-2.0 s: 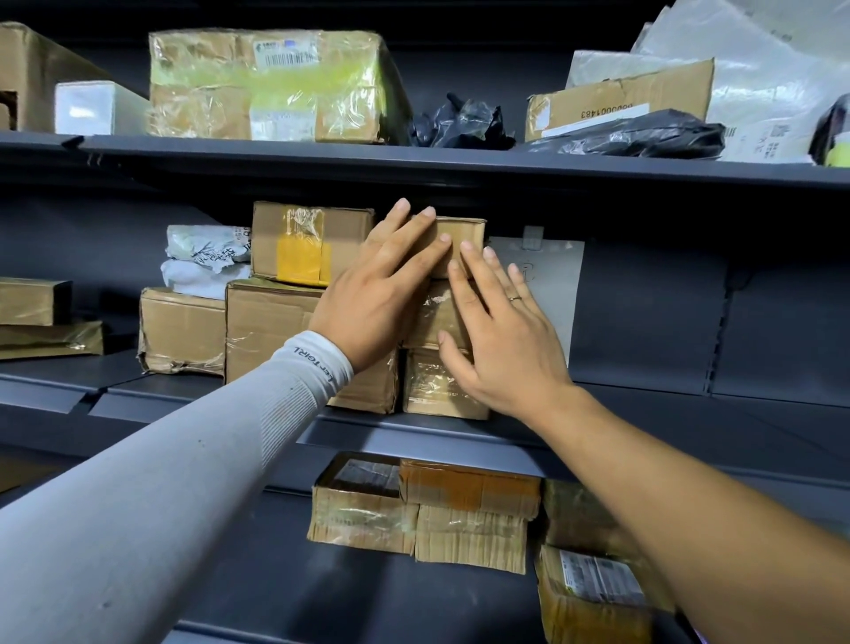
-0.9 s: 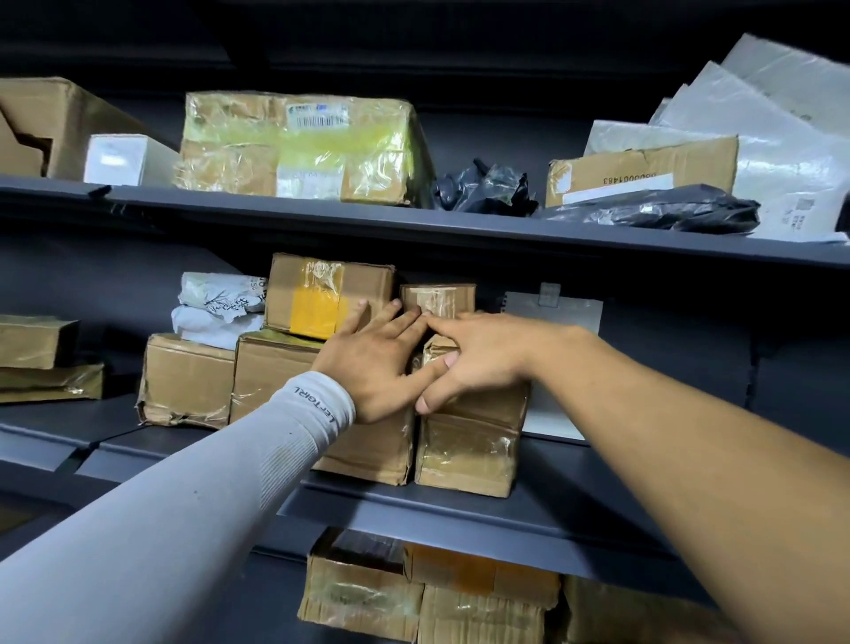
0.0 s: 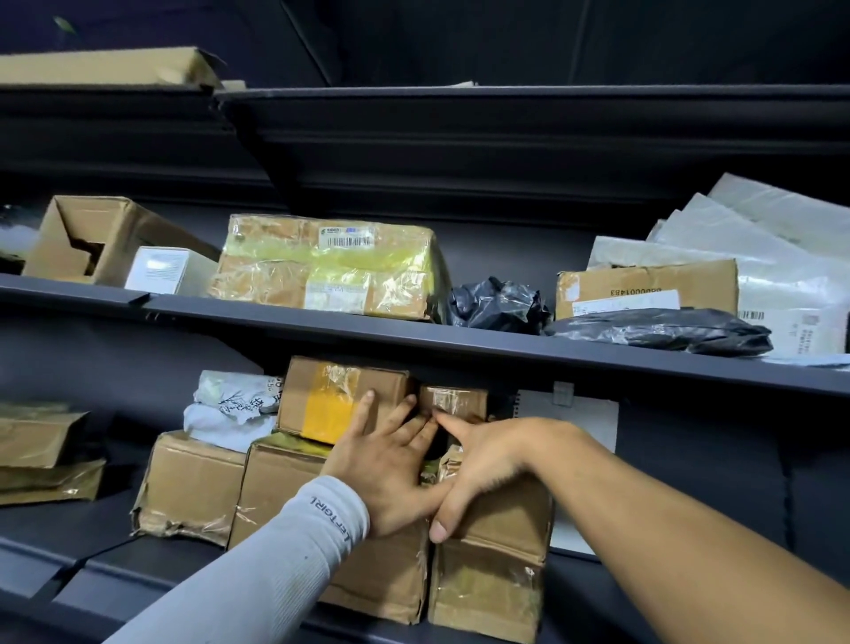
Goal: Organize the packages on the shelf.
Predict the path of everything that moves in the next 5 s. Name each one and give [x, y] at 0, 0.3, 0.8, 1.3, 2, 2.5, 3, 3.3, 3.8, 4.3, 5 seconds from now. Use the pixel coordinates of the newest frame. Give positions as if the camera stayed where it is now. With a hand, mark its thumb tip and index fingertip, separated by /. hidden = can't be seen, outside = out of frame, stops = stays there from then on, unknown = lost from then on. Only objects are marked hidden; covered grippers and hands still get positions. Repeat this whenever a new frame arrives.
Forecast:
left hand: [462, 480]/[438, 409] [465, 483]/[436, 407] [491, 586]/[438, 466] [521, 622]/[468, 499] [520, 627]/[476, 503] outside outside outside outside outside outside
right hand: [441, 538]/[437, 407] [443, 544]/[436, 402] [462, 613]/[460, 451] [505, 611]/[501, 468] [505, 623]/[480, 486] outside outside outside outside outside outside

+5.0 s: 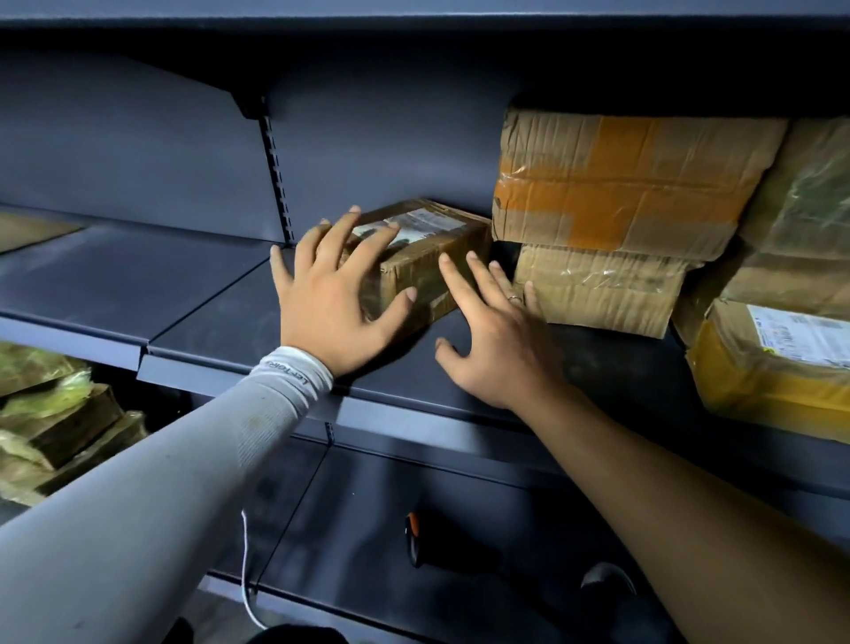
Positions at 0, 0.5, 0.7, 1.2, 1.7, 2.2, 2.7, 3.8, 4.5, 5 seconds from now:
flat brown box with white label: [409, 259] [395, 254] [381, 257] [319, 295] [310, 290] [319, 281] hidden hidden outside outside
left hand: [411, 290]/[389, 231] [412, 293]/[396, 244] [398, 300]/[391, 252] [299, 337]/[310, 284] [299, 342]/[310, 252] [277, 383]/[296, 221] unknown
right hand: [442, 342]/[451, 255] [441, 337]/[448, 252] [442, 338]/[453, 249] [369, 331]/[358, 238] [361, 338]/[349, 255] [383, 341]/[361, 174] unknown

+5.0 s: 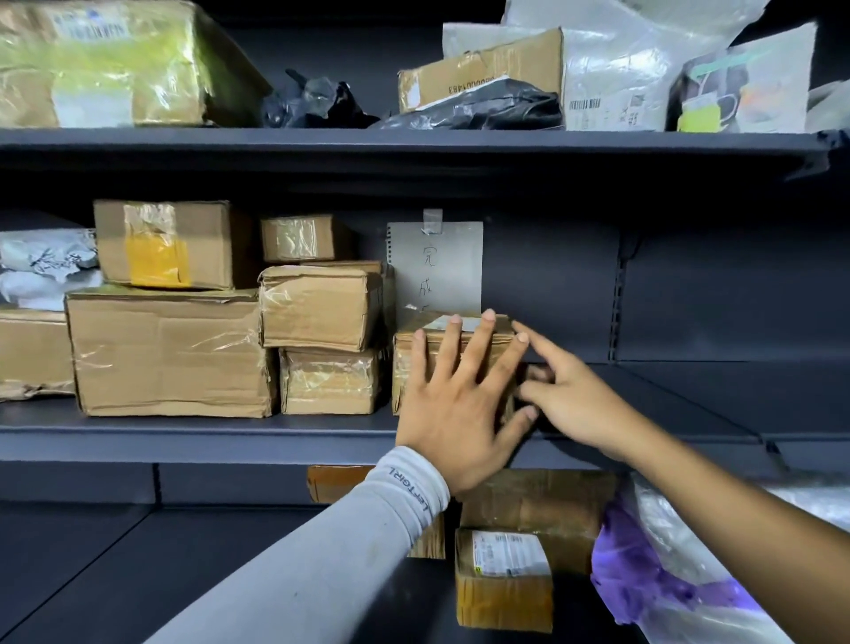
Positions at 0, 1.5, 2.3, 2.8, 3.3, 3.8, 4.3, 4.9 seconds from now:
flat brown box with white label: [454, 359] [433, 345] [432, 355] [427, 364] stops
small yellow-taped box with white label: [503, 579] [503, 579] [503, 579] [503, 579] [503, 579] [502, 571] [532, 592] [441, 543]
left hand: [532, 409]/[517, 333] [488, 404]/[458, 338] [489, 398]/[464, 344] [463, 628]/[457, 532] [480, 620]/[470, 534] [480, 579]/[487, 541] [511, 602]/[526, 555] [368, 602]/[405, 506]
right hand: [524, 388]/[504, 320] [462, 362]/[487, 301] [501, 395]/[519, 358] [493, 533]/[522, 452] [499, 607]/[505, 544] [508, 603]/[506, 559] [541, 612]/[537, 554] [449, 610]/[455, 526]

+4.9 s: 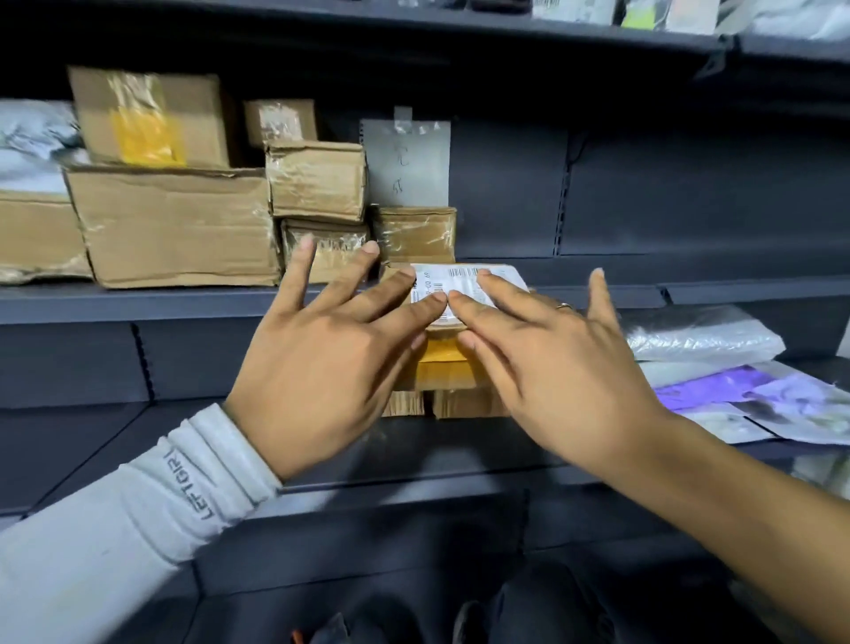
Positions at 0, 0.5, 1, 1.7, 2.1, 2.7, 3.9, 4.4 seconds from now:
small yellow-taped box with white label: [449, 325] [360, 125] [291, 82] [294, 99] [282, 102] [271, 103] [277, 128] [277, 128]
left hand: [416, 332]/[428, 293] [326, 105]/[342, 72] [265, 72]/[263, 3] [278, 134]/[265, 69] [280, 146]/[267, 99] [274, 150]/[255, 108] [381, 418]/[365, 367] [360, 407]/[326, 374]
right hand: [466, 335]/[458, 313] [372, 108]/[364, 93] [296, 48]/[298, 51] [293, 154]/[303, 74] [282, 144]/[292, 102] [272, 148]/[287, 112] [403, 427]/[403, 366] [391, 407]/[414, 364]

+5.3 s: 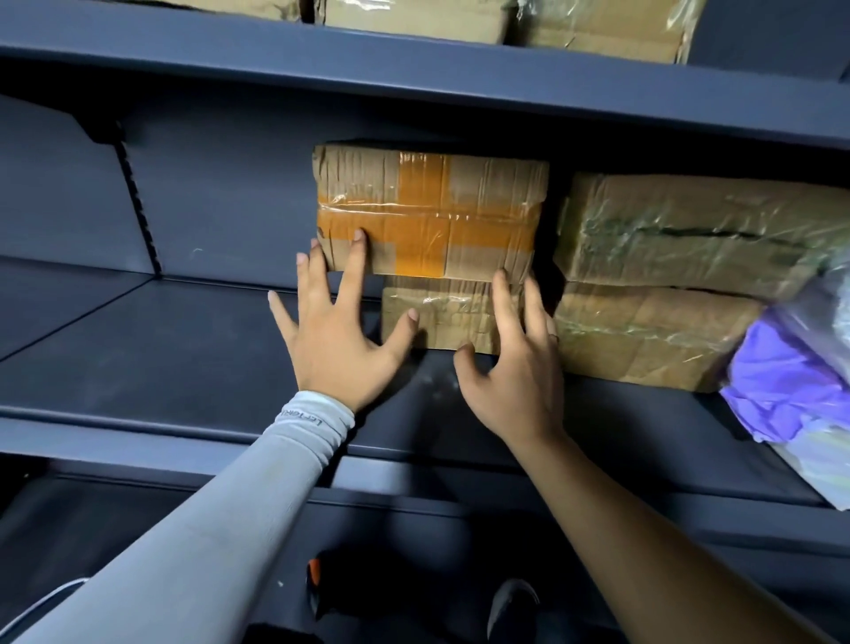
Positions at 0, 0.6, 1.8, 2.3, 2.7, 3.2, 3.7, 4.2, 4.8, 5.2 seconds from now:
larger box with crossed orange tape: [429, 215] [414, 227] [387, 233] [385, 320] [389, 354] [609, 348] hidden hidden hidden hidden
left hand: [414, 308]/[355, 231] [385, 289]/[315, 195] [367, 344]/[356, 249] [365, 396]/[383, 330] [327, 435]/[389, 365] [443, 466]/[554, 347] unknown
right hand: [465, 341]/[500, 272] [480, 319]/[531, 274] [460, 319]/[477, 265] [477, 428]/[492, 360] [452, 453]/[457, 342] [630, 490]/[664, 327] unknown

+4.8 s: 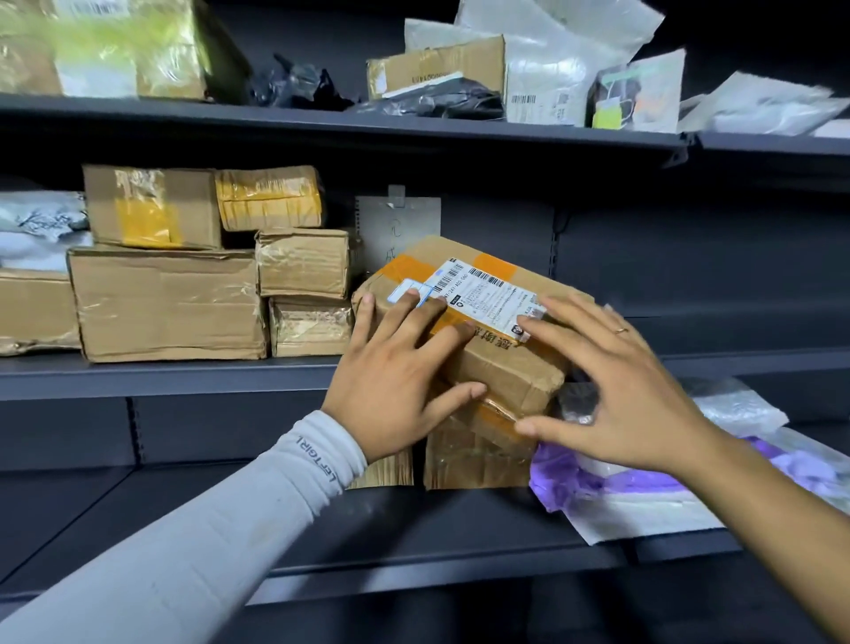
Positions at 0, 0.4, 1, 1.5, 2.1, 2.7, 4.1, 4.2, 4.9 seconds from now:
larger box with crossed orange tape: [475, 332] [469, 312] [471, 292] [430, 264] [413, 242] [411, 243] [410, 246] [410, 246] hidden
left hand: [481, 382]/[463, 327] [516, 419]/[463, 326] [467, 377]/[458, 298] [393, 297]/[411, 236] [411, 307]/[401, 248] [409, 312]/[392, 263] [409, 376]/[404, 328] [394, 408]/[385, 357] [362, 490]/[352, 441]
right hand: [518, 422]/[516, 319] [512, 411]/[508, 317] [514, 363]/[511, 308] [447, 286]/[455, 241] [425, 278]/[443, 218] [411, 282]/[423, 233] [437, 321]/[437, 278] [431, 352]/[433, 308] [375, 492]/[378, 447]

